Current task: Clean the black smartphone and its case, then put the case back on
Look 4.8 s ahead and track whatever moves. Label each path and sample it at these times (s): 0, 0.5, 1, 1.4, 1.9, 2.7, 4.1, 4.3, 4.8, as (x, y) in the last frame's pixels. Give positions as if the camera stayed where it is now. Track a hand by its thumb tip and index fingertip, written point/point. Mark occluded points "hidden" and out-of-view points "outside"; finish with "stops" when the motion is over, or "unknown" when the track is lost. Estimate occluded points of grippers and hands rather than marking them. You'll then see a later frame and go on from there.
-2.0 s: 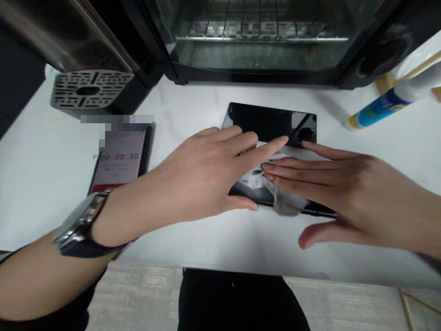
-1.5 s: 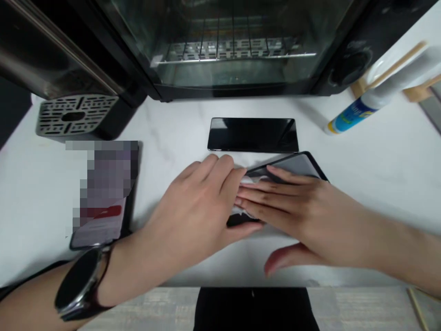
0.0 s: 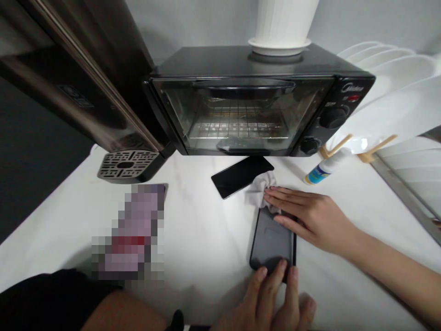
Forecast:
black translucent phone case: (274, 234) (271, 234) (273, 230) (272, 230) (268, 236) (269, 219) (259, 224) (264, 231) (255, 226)
light grey cleaning cloth: (262, 191) (259, 201) (250, 256) (255, 210) (250, 221) (250, 240) (243, 246) (260, 191) (243, 243)
left hand: (286, 312)/(311, 302) (295, 315)/(312, 300) (291, 323)/(311, 302) (289, 321)/(311, 301) (288, 320)/(309, 299) (290, 323)/(313, 302) (290, 324)/(310, 302) outside/(313, 302) (289, 328)/(309, 302)
right hand: (274, 223)/(261, 206) (273, 238)/(259, 221) (275, 264)/(261, 257) (274, 234)/(260, 223) (275, 253)/(259, 238) (272, 260)/(258, 255) (274, 271)/(257, 257) (269, 232)/(256, 214) (273, 277)/(256, 260)

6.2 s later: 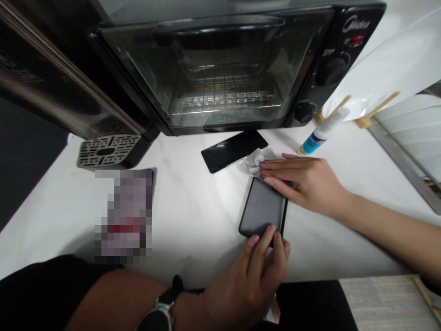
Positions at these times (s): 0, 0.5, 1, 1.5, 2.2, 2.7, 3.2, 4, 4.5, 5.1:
black translucent phone case: (265, 200) (266, 195) (267, 204) (260, 201) (259, 199) (264, 188) (260, 199) (258, 201) (274, 201) (266, 223)
light grey cleaning cloth: (256, 163) (244, 213) (252, 184) (242, 192) (249, 173) (245, 208) (257, 160) (253, 164) (262, 165) (269, 176)
left hand: (273, 272)/(287, 245) (273, 272)/(284, 247) (275, 273)/(289, 249) (278, 273)/(289, 247) (281, 275)/(302, 255) (281, 277)/(300, 256) (281, 279)/(301, 257) (288, 290)/(300, 254) (271, 253)/(295, 237) (295, 303)/(289, 291)
right hand: (266, 189)/(258, 182) (267, 221)/(256, 222) (264, 200)/(259, 198) (264, 208)/(250, 203) (266, 203)/(251, 195) (267, 223)/(253, 221) (268, 189)/(256, 181) (272, 174)/(258, 170) (281, 167)/(264, 162) (279, 166)/(270, 158)

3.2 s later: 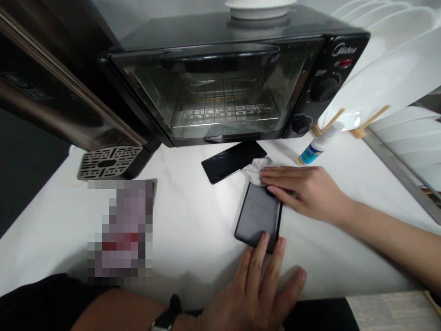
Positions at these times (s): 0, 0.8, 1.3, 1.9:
black translucent phone case: (261, 210) (259, 213) (275, 212) (268, 237)
light grey cleaning cloth: (257, 171) (253, 175) (262, 175) (270, 188)
left hand: (286, 297)/(305, 273) (294, 310)/(304, 270) (274, 268)/(298, 251) (302, 326)/(295, 312)
right hand: (269, 200)/(256, 192) (272, 185)/(258, 181) (281, 178)/(264, 173) (279, 178)/(270, 170)

